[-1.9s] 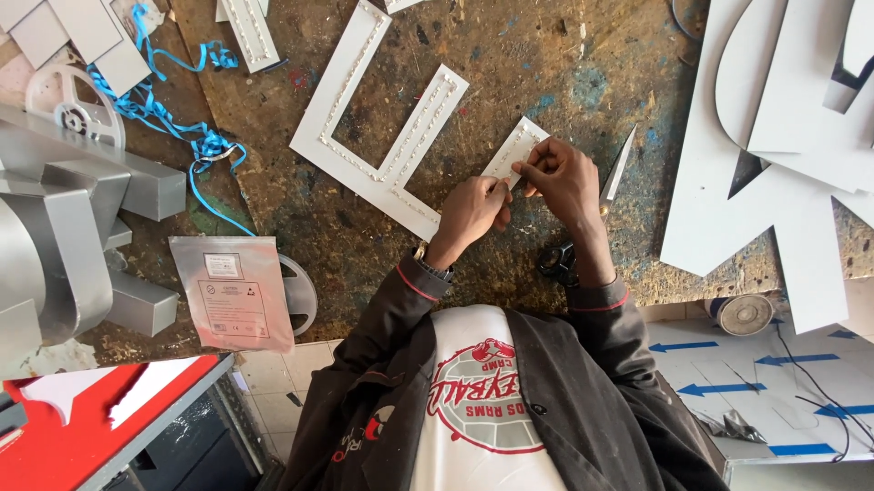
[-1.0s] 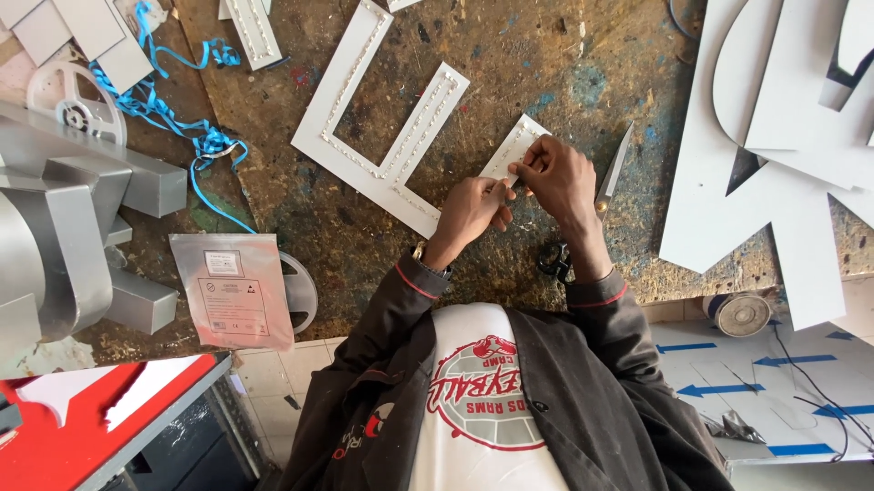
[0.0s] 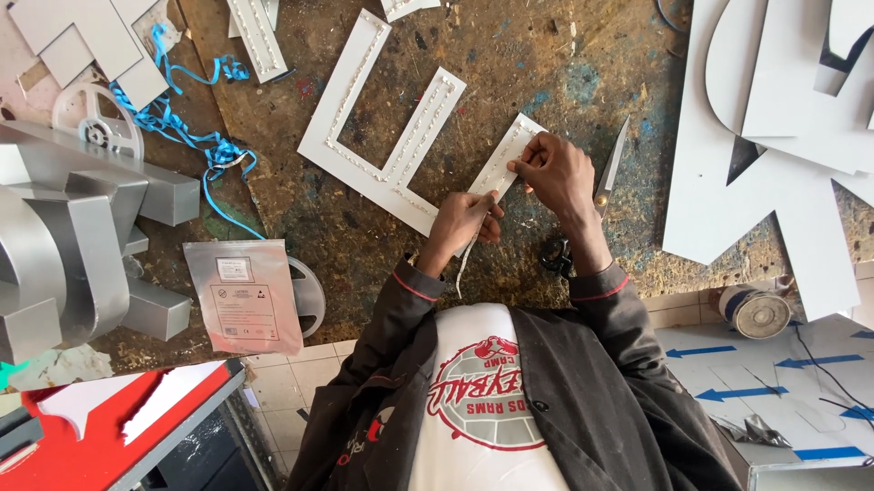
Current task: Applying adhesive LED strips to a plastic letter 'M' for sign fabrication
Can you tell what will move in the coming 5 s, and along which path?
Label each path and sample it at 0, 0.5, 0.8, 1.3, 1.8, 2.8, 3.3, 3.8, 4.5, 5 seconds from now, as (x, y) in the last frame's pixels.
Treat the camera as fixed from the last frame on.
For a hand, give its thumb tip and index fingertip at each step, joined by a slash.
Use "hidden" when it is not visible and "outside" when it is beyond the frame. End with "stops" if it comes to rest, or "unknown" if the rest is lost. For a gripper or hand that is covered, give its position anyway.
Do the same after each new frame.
white LED strip: (492, 196) (493, 195) (492, 197) (492, 200) (488, 203) (479, 212) (471, 221) (469, 228) (467, 218) (467, 217)
left hand: (494, 194)/(504, 215) (497, 195)/(505, 219) (495, 199)/(503, 222) (495, 201)/(502, 221) (484, 207)/(491, 227) (477, 226)/(488, 234) (463, 241)/(474, 252) (460, 247)/(461, 252) (455, 246)/(468, 255) (453, 246)/(466, 256)
right hand: (514, 166)/(524, 164) (515, 162)/(527, 163) (516, 165)/(529, 166) (507, 177)/(518, 174) (506, 177)/(514, 173) (494, 225)/(495, 191) (471, 236)/(486, 194) (460, 261)/(478, 214) (467, 221)/(474, 193) (455, 221)/(475, 192)

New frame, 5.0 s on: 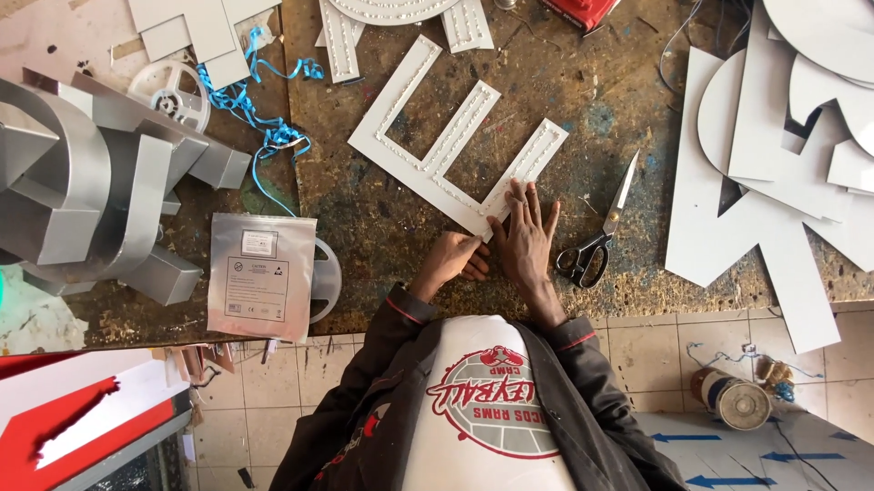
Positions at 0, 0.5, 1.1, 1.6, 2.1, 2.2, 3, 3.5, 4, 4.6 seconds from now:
left hand: (481, 239)/(489, 254) (474, 239)/(482, 250) (473, 239)/(479, 255) (466, 239)/(466, 240) (455, 230)/(461, 227) (454, 226)/(461, 225) (460, 206)/(460, 205) (460, 210)/(458, 212) (451, 215)/(455, 218) (457, 209)/(455, 213)
right hand: (485, 216)/(505, 196) (494, 211)/(504, 196) (478, 224)/(504, 195) (484, 220)/(506, 196) (479, 232)/(481, 230) stops

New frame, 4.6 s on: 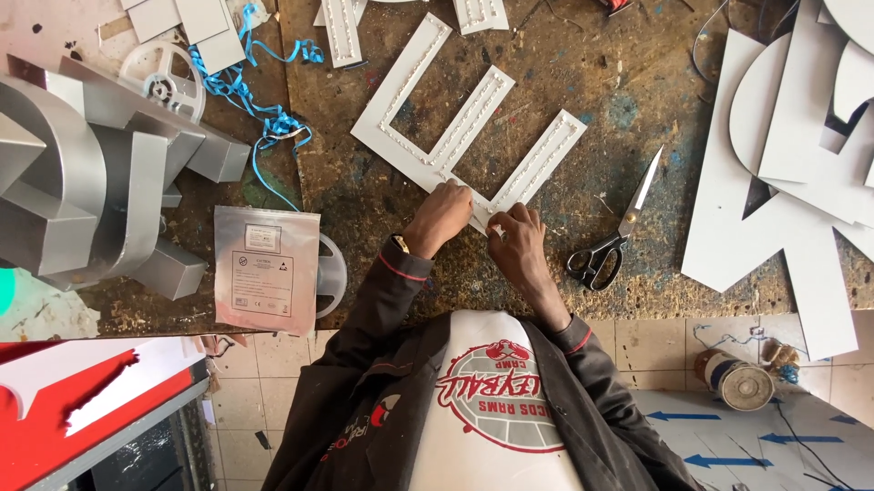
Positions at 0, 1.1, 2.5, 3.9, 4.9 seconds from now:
left hand: (465, 205)/(462, 209) (464, 206)/(465, 210) (453, 214)/(452, 204) (489, 213)/(484, 190) (459, 183)/(456, 154)
right hand: (490, 235)/(492, 233) (487, 234)/(494, 234) (503, 219)/(509, 222) (565, 17)/(569, 17) (477, 201)/(467, 193)

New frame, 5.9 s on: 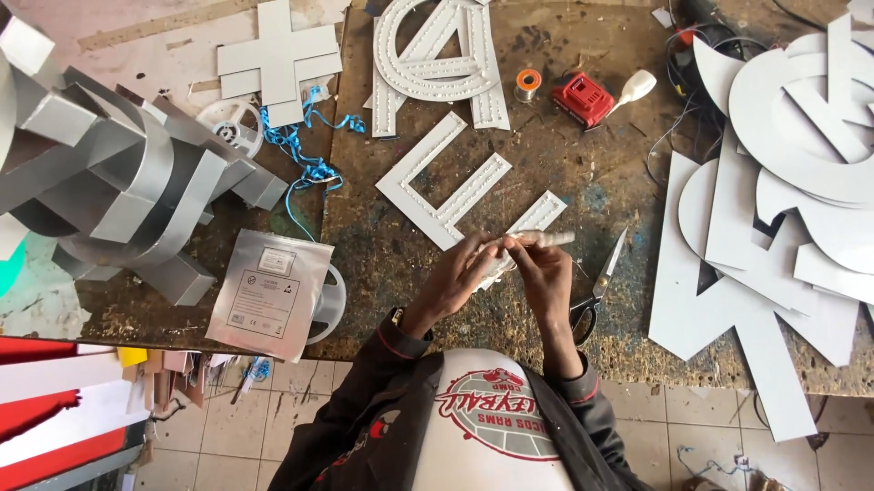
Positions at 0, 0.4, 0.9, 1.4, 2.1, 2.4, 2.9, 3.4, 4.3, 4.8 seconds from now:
white LED strip: (516, 241) (502, 228) (519, 234) (557, 214) (627, 206) (658, 203) (697, 226) (685, 275) (658, 308) (623, 331)
tangled bunch of white strips and clear tape: (544, 241) (485, 276) (496, 267) (509, 249) (487, 258) (450, 225) (340, 201) (578, 76) (608, 111) (608, 111)
left hand: (493, 251)/(498, 241) (502, 236)/(503, 227) (488, 233)/(495, 234) (470, 246)/(473, 251) (352, 257)/(350, 267) (240, 227)/(232, 224) (338, 157)/(317, 151) (557, 11)/(565, 2) (530, 106)/(544, 97) (448, 249)/(447, 247)
right hand: (501, 238)/(500, 249) (490, 258)/(501, 247) (559, 226)/(547, 236) (602, 189)/(591, 202) (746, 184)/(746, 175) (819, 187)/(800, 190) (796, 156)/(790, 162) (786, 209)/(765, 225) (679, 222)/(669, 234) (632, 267)/(628, 274)

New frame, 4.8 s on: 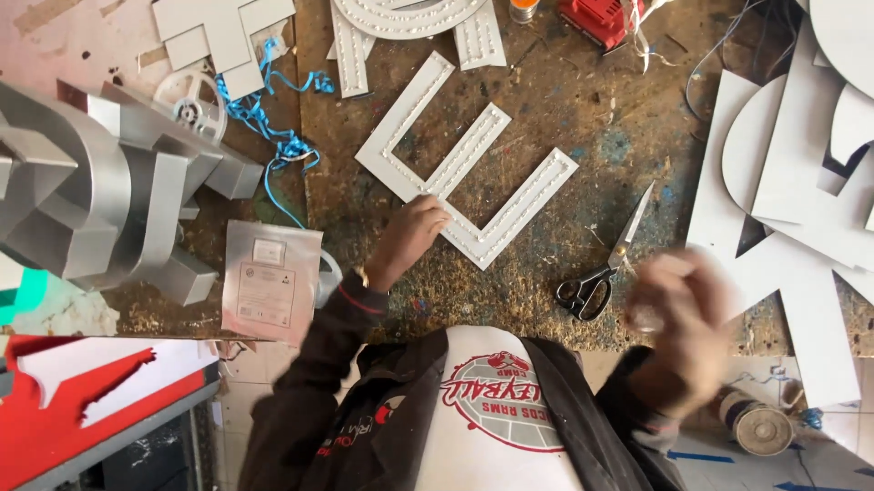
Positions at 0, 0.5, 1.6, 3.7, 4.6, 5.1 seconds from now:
white LED strip: (642, 314) (630, 297) (630, 297) (580, 316) (502, 369) (454, 302)
left hand: (446, 222)/(445, 219) (450, 230)/(447, 225) (444, 240)/(445, 229) (526, 214)/(540, 210) (473, 415)/(487, 400) (468, 318)/(467, 316)
right hand: (647, 270)/(642, 281) (488, 258)/(488, 247) (481, 258)/(491, 255) (590, 350)/(608, 343) (490, 427)/(508, 393) (504, 318)/(503, 309)

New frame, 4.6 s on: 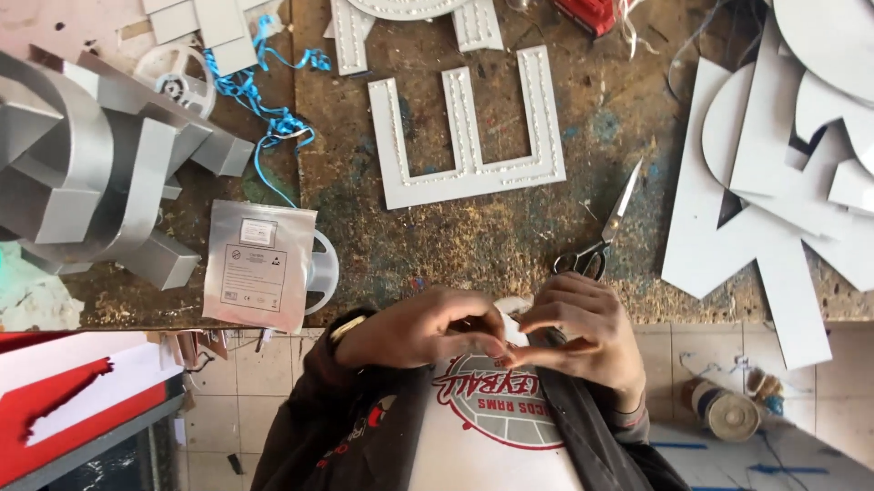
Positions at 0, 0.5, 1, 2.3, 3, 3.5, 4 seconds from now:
white LED strip: (511, 325) (457, 268) (456, 257) (421, 222) stops
left hand: (499, 347)/(508, 338) (482, 267)/(479, 267) (490, 248)/(490, 242) (495, 183)/(486, 187) stops
right hand: (510, 367)/(527, 333) (517, 267)/(513, 262) (507, 245)/(508, 245) (512, 171)/(512, 180) (506, 167)/(510, 177) (514, 170)/(516, 180) (512, 170)/(517, 181)

